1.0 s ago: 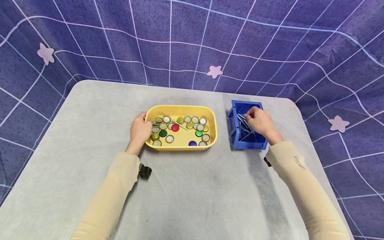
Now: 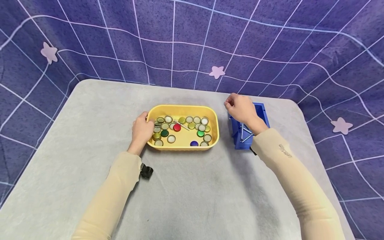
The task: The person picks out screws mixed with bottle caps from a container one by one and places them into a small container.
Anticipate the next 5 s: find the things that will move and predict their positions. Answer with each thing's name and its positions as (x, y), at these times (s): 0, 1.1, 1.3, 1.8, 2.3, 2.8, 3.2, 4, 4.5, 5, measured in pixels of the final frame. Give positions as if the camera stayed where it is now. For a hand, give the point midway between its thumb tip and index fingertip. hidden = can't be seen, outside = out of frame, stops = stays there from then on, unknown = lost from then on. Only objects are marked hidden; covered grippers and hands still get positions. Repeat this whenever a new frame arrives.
long silver screw: (181, 125) (181, 125) (181, 124) (182, 126) (183, 128) (186, 129) stops
right hand: (222, 104) (183, 123) (181, 125) (183, 129) (183, 129) (184, 132) (184, 136) stops

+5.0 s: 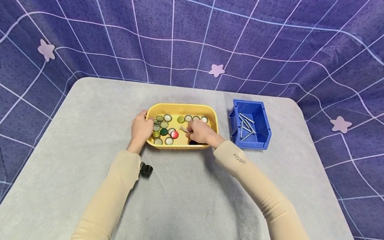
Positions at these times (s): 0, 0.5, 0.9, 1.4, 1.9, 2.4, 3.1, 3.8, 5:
long silver screw: (185, 130) (186, 129) (186, 128) (189, 126) (191, 124) (197, 119) (205, 111) (221, 104) (249, 107)
right hand: (184, 135) (183, 134) (183, 133) (185, 130) (188, 128) (193, 124) (203, 116) (218, 110) (246, 111)

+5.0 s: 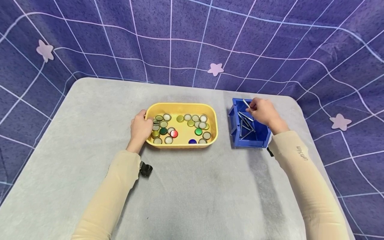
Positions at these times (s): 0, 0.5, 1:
long silver screw: (248, 105) (246, 117) (246, 117)

